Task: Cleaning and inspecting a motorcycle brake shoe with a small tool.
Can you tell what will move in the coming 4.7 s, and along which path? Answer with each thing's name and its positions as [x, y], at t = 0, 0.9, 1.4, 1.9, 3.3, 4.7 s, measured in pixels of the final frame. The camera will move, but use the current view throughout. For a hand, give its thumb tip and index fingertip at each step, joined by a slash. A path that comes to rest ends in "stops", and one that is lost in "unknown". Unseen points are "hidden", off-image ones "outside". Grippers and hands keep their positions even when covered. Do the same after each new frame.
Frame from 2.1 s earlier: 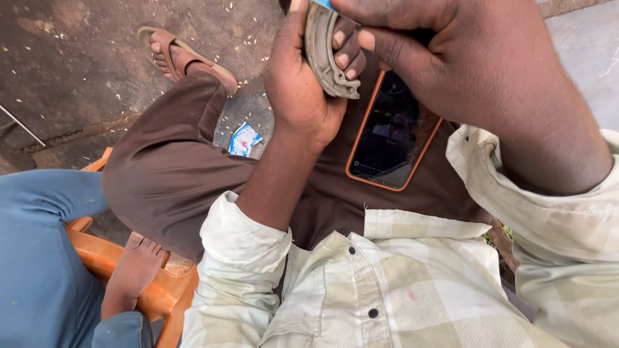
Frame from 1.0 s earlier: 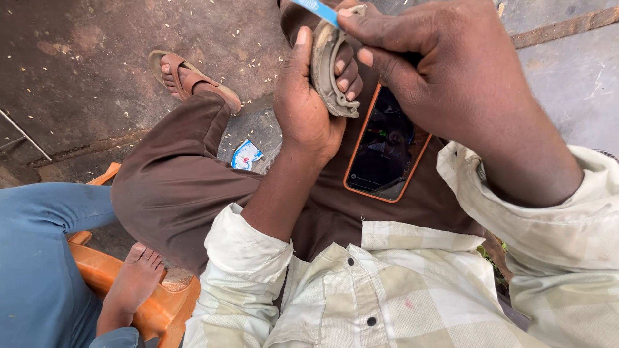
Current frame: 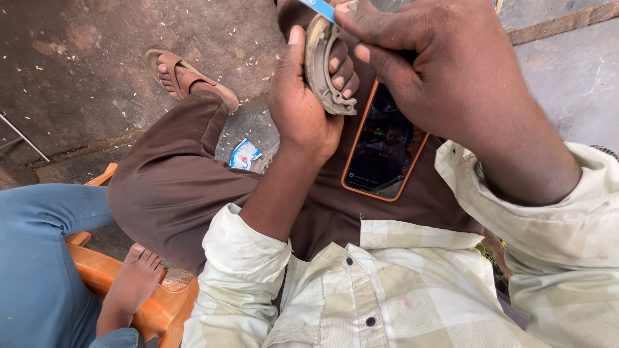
thin blue hacksaw blade: [324, 10] [305, 36] [315, 15] [311, 19] [315, 23] hidden
right hand: [355, 51]/[339, 28] [345, 67]/[325, 33] [349, 60]/[331, 29] [346, 57]/[331, 33] [351, 57]/[339, 27] [349, 55]/[334, 33]

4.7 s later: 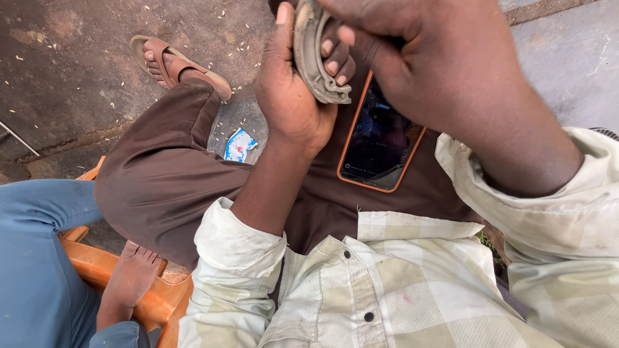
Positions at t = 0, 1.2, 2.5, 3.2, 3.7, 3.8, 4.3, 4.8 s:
right hand: [342, 43]/[325, 19] [345, 40]/[325, 16] [343, 40]/[323, 21] [345, 51]/[326, 26] [357, 39]/[346, 24] [352, 44]/[336, 22] [349, 47]/[321, 14] [353, 41]/[329, 22]

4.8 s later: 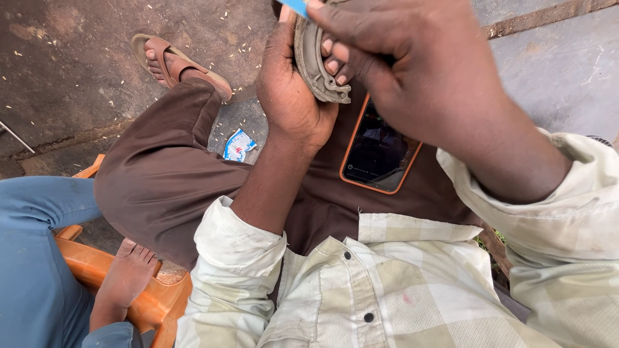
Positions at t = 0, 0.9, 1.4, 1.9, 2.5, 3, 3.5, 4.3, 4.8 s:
curved grey metal brake shoe: [308, 46] [315, 45] [315, 45] [311, 48] [309, 49] [313, 49] [314, 51] [321, 49] [311, 51]
thin blue hacksaw blade: [298, 7] [348, 6] [342, 8] [313, 5] [331, 13] [345, 18] [358, 19] [354, 16] [344, 22]
left hand: [279, 21]/[317, 26] [287, 14]/[328, 30] [286, 13]/[324, 35] [282, 17]/[321, 28] [285, 15]/[325, 28] [286, 18]/[323, 32] [285, 18]/[325, 34] [293, 19]/[330, 42] [286, 14]/[323, 30]
right hand: [355, 42]/[332, 23] [357, 27]/[375, 31] [362, 27]/[354, 25] [368, 44]/[331, 6] [383, 21]/[394, 33] [355, 42]/[373, 46] [376, 47]/[388, 49] [372, 47]/[395, 53] [360, 51]/[386, 58]

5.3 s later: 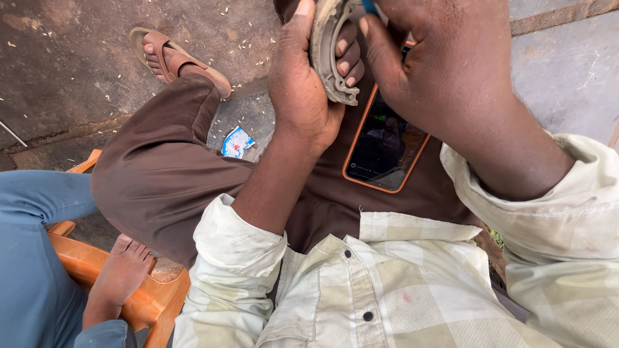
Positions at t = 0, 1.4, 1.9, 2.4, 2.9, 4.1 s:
thin blue hacksaw blade: [369, 7] [357, 5] [364, 3] [347, 11] hidden [357, 2]
right hand: [379, 26]/[390, 40] [373, 14]/[384, 28] [367, 21]/[387, 43] [367, 24]/[380, 37] [365, 12]/[373, 31] [364, 16]/[368, 41]

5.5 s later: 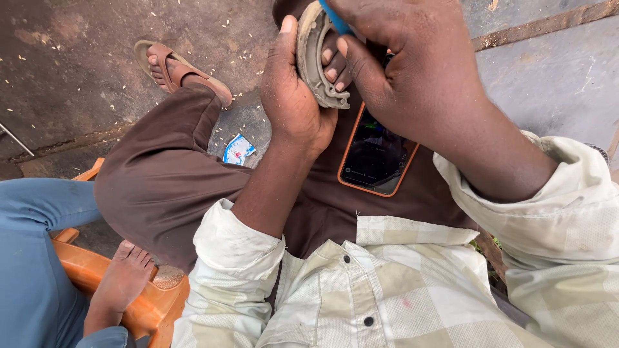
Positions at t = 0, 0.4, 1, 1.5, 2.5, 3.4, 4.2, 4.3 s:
thin blue hacksaw blade: [335, 17] [336, 18] [344, 14] [357, 7] [350, 18] [353, 17] [355, 21] [354, 27]
left hand: [282, 25]/[322, 26] [286, 26]/[325, 34] [283, 24]/[323, 33] [287, 24]/[327, 35] [287, 27]/[324, 39] [290, 28]/[332, 40] [290, 23]/[331, 38] [287, 21]/[329, 33]
right hand: [343, 36]/[343, 35] [345, 36]/[335, 31] [358, 28]/[361, 44] [363, 25]/[372, 41] [364, 38]/[376, 49] [359, 38]/[375, 46] [362, 40]/[374, 46] [366, 40]/[375, 47]

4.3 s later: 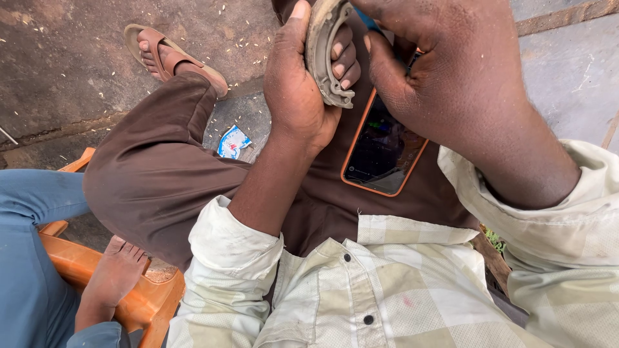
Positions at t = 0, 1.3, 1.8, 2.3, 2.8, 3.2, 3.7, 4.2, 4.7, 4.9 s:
thin blue hacksaw blade: [367, 19] [371, 9] [363, 16] [354, 23] [346, 26] [352, 22] [338, 30] [358, 31] [356, 26] [358, 20]
left hand: [295, 12]/[338, 26] [299, 13]/[341, 32] [299, 13]/[336, 36] [295, 14]/[330, 30] [295, 16]/[329, 31] [297, 12]/[331, 30] [293, 11]/[325, 28] [296, 13]/[331, 31] [297, 11]/[326, 26] [294, 7]/[332, 25]
right hand: [378, 34]/[387, 41] [378, 28]/[415, 51] [374, 33]/[396, 43] [361, 39]/[372, 47] [352, 44]/[359, 39] [349, 48]/[361, 53] [359, 51]/[358, 44] [375, 52]/[352, 18] [370, 47]/[366, 31] [370, 42]/[378, 42]

